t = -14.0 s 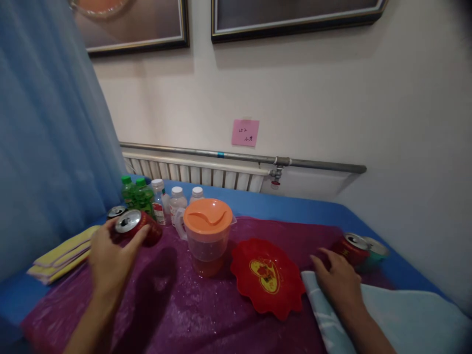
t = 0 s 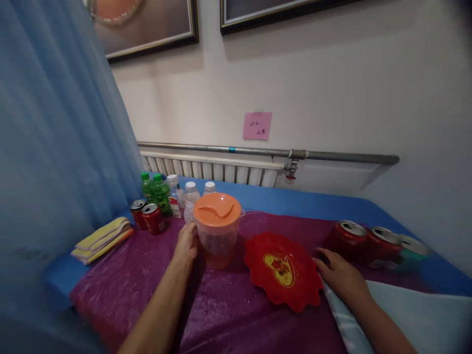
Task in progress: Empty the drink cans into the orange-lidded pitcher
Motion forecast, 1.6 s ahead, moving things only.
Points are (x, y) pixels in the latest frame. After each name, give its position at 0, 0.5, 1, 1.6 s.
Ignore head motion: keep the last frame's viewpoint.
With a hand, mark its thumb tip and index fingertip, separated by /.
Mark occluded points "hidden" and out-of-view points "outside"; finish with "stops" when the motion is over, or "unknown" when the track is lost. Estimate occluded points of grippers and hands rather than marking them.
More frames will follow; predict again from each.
red drink can: (153, 218) (150, 219) (146, 221) (283, 264)
right hand: (315, 256)/(312, 250) (316, 257)/(311, 251) (316, 247)/(313, 239) (275, 297)/(273, 239)

